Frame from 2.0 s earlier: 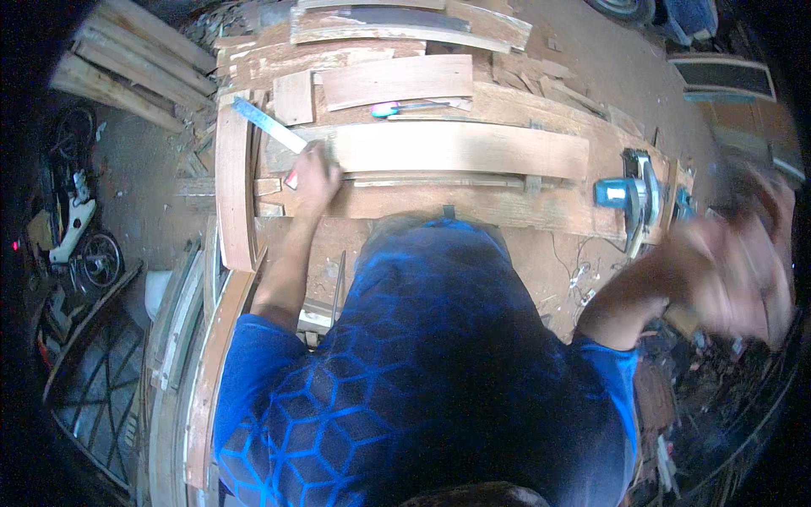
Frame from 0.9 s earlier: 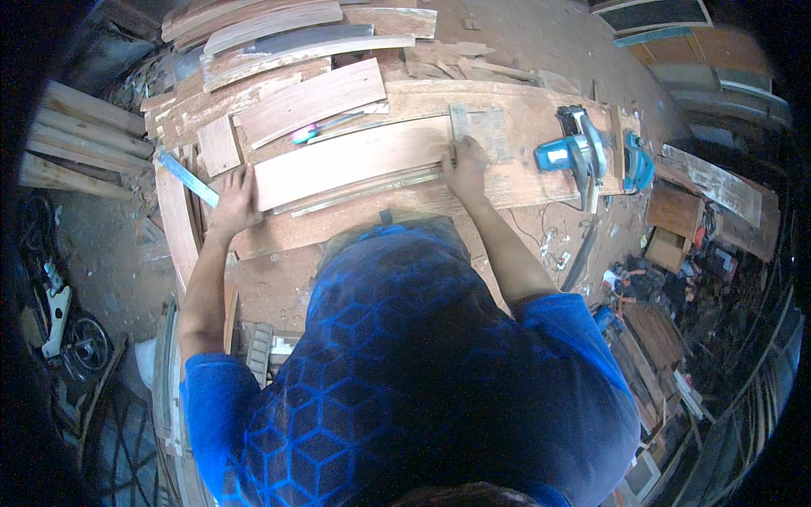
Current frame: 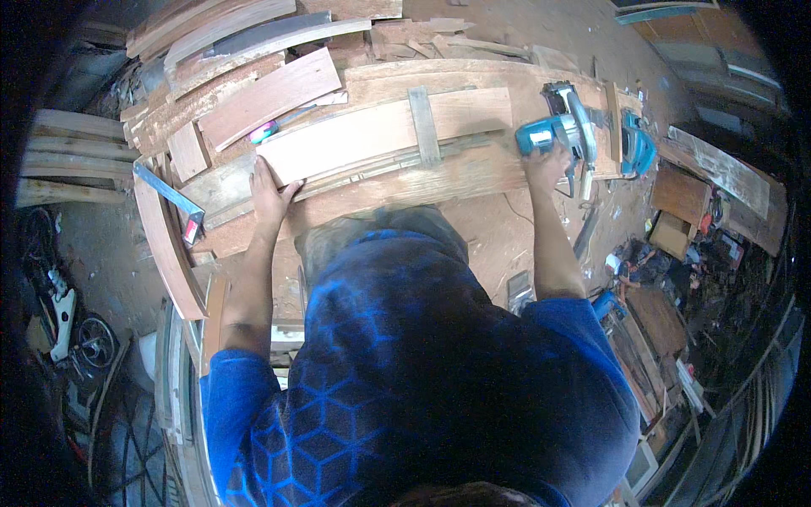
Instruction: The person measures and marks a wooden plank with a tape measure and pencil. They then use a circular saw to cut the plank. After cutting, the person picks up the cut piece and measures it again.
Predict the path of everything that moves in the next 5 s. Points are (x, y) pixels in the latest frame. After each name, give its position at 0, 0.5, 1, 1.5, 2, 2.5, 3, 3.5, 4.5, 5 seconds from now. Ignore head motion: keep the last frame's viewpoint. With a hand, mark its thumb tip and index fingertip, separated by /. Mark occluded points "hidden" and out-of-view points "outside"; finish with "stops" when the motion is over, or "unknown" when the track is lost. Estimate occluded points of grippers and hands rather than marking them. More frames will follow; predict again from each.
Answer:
long pale wooden plank: (378, 129) (389, 126) (397, 123) (391, 126) (392, 124) (394, 122) (392, 123) (395, 122) stops
teal circular saw: (560, 136) (562, 134) (575, 165) (535, 189) (524, 187) (503, 176) (503, 177) (506, 177) (568, 162) (563, 162)
left hand: (301, 182)/(259, 157) (402, 156)/(388, 112) (408, 146)/(395, 107) (395, 147)/(387, 110) (396, 146)/(389, 109) (411, 147)/(401, 104) (407, 148)/(397, 104) stops
right hand: (533, 148)/(553, 139) (554, 151)/(563, 140) (586, 179)/(590, 164) (540, 215)/(539, 197) (536, 213)/(534, 193) (513, 197)/(510, 182) (511, 198)/(510, 190) (509, 198)/(511, 188) (564, 183)/(566, 168) (559, 180)/(560, 165)

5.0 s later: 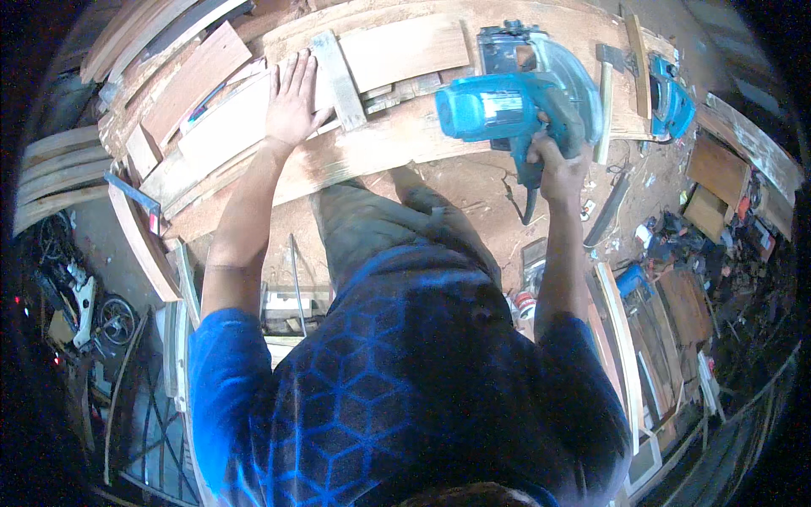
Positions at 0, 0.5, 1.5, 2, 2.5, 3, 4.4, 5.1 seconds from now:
teal circular saw: (523, 101) (517, 103) (423, 136) (418, 133) (419, 127) (418, 130) (451, 146) (422, 135)
right hand: (537, 133)/(540, 110) (529, 140)/(533, 114) (463, 163)/(461, 150) (459, 158)/(459, 145) (459, 151)/(459, 141) (462, 159)/(458, 141) (489, 188)/(485, 168) (461, 163)/(458, 146)

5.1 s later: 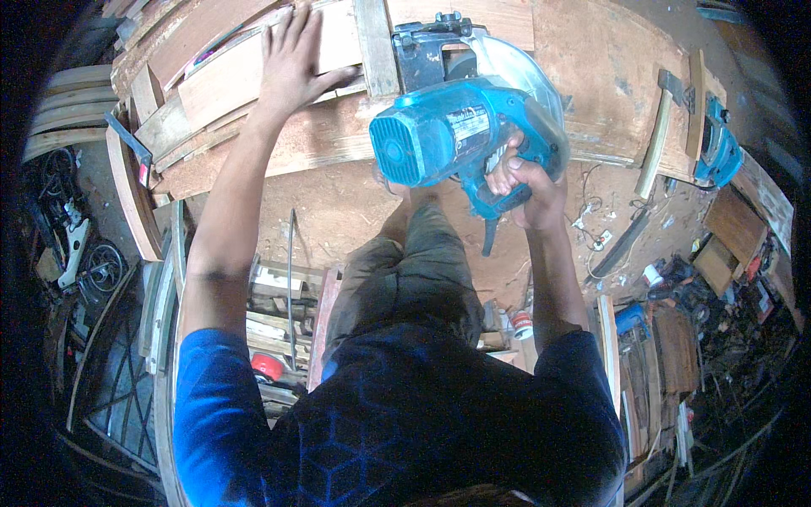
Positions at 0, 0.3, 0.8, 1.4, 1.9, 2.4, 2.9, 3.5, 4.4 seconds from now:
long pale wooden plank: (336, 41) (333, 42) (335, 42) (340, 45) (340, 55) (309, 62) (231, 83) (237, 73) (242, 77)
teal circular saw: (469, 117) (468, 116) (465, 104) (466, 93) (467, 76) (474, 54) (509, 44) (472, 12) outside
left hand: (345, 71)/(314, 13) (354, 71)/(323, 4) (354, 70)/(326, 3) (358, 69)/outside (361, 67)/outside (350, 67)/(338, 3) (332, 57)/(335, 5) (337, 63)/(337, 8) (339, 75)/(321, 8)
right hand: (513, 162)/(511, 141) (509, 162)/(509, 141) (510, 149)/(509, 130) (512, 141)/(513, 126) (511, 125)/(512, 112) (496, 100)/(499, 85) (478, 60)/(485, 56) (500, 47)/(492, 30) outside

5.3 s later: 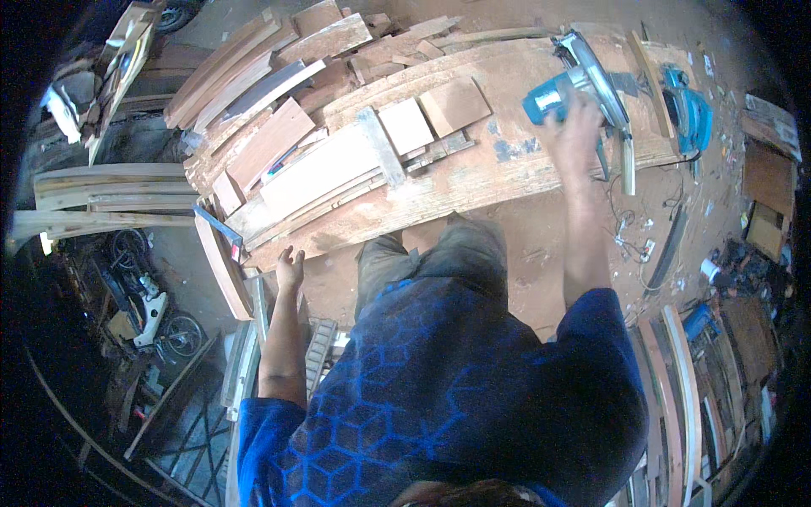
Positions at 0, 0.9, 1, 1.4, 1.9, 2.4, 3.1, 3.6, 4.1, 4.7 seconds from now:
long pale wooden plank: (342, 157) (349, 162) (329, 173) (254, 222) (269, 251) (296, 267) (255, 200) (230, 199) (215, 249) (193, 240)
teal circular saw: (577, 94) (558, 106) stops
pinkish wooden plank: (222, 267) (222, 267) (222, 267) (222, 267) (222, 267) (222, 267) (209, 255) (198, 291) (185, 278) (175, 263)
left hand: (302, 248)/(289, 242) (274, 222)/(253, 192) (254, 231)/(241, 213) (211, 282)/(186, 255) (225, 342)/(218, 336) (281, 388)/(260, 361) (227, 248)/(209, 247) (190, 281)/(199, 273) (171, 262)/(182, 244) (159, 240)/(174, 220)
right hand: (549, 116)/(564, 91) (465, 116)/(468, 116) (464, 124)/(468, 121) (331, 169)/(335, 154) (278, 171)/(297, 161) (254, 257)/(258, 251) (191, 234)/(205, 224) (179, 238)/(188, 212) (176, 271)/(187, 243) (172, 270)/(176, 236)

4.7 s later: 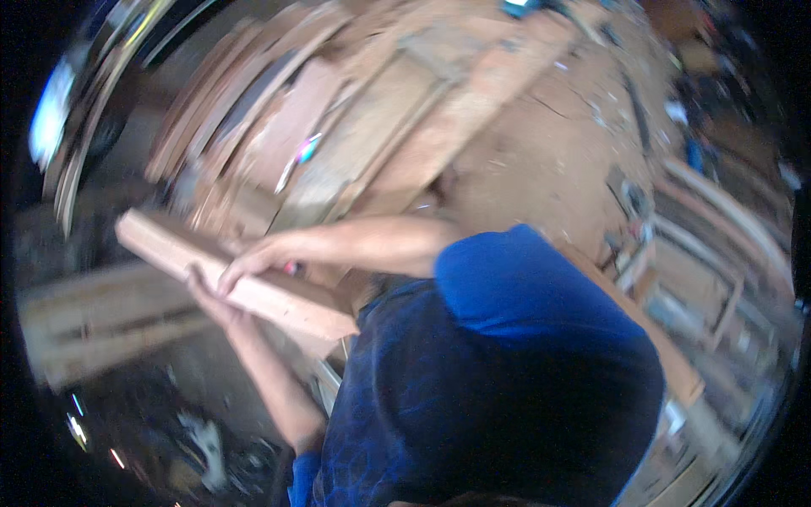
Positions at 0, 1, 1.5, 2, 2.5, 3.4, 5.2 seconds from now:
long pale wooden plank: (238, 266) (279, 265) (291, 288) (238, 300) (252, 323) (248, 289) (263, 299)
pinkish wooden plank: (228, 283) (259, 286) (287, 305) (242, 312) (277, 323) (258, 268) (283, 293)
left hand: (191, 267)/(205, 244) (131, 231)/(143, 218) (160, 297)/(170, 282) (173, 312)/(188, 290) (245, 314)/(240, 317) (274, 269)/(247, 265) (426, 293)/(419, 294)
right hand: (226, 291)/(214, 255) (259, 287)/(235, 235) (317, 299)/(299, 289) (260, 312)/(248, 287) (268, 317)/(273, 299) (279, 371)/(268, 359) (528, 197)/(524, 198)

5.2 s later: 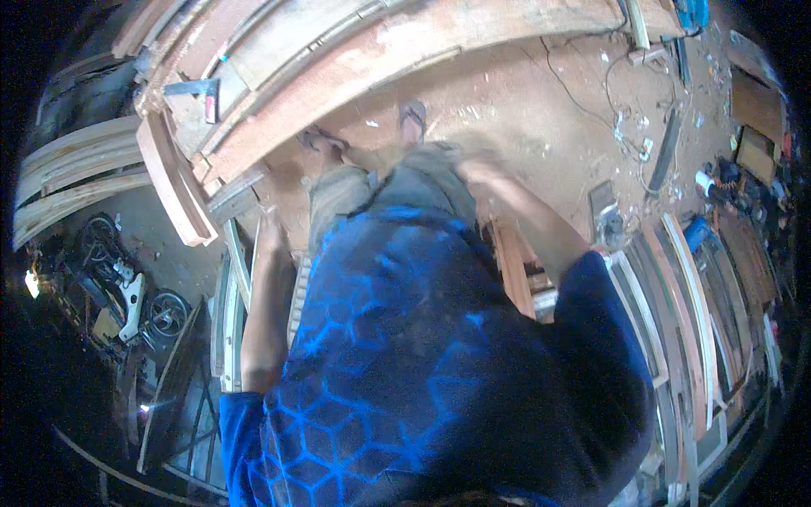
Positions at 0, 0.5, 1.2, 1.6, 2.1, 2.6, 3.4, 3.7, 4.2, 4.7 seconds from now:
metal try square: (196, 89) (196, 89) (196, 89) (196, 89) (196, 89) (196, 89) (196, 89) (196, 89) (196, 89) (176, 81)
left hand: (292, 211)/(293, 208) (292, 253)/(287, 254) (326, 189)/(321, 183) (302, 189)/(297, 193) (304, 199)/(325, 190) (339, 275)/(356, 281) (122, 211)/(136, 207) (60, 367)/(61, 361) (62, 216)/(70, 195) (202, 96)/(195, 100)
right hand: (434, 159)/(438, 157) (458, 169)/(463, 163) (366, 169)/(365, 166) (381, 142)/(387, 137) (320, 185)/(324, 184) (468, 143)/(472, 138) (411, 182)/(421, 170) (212, 77)/(241, 58) (234, 92)/(244, 76) (226, 70)/(224, 61)

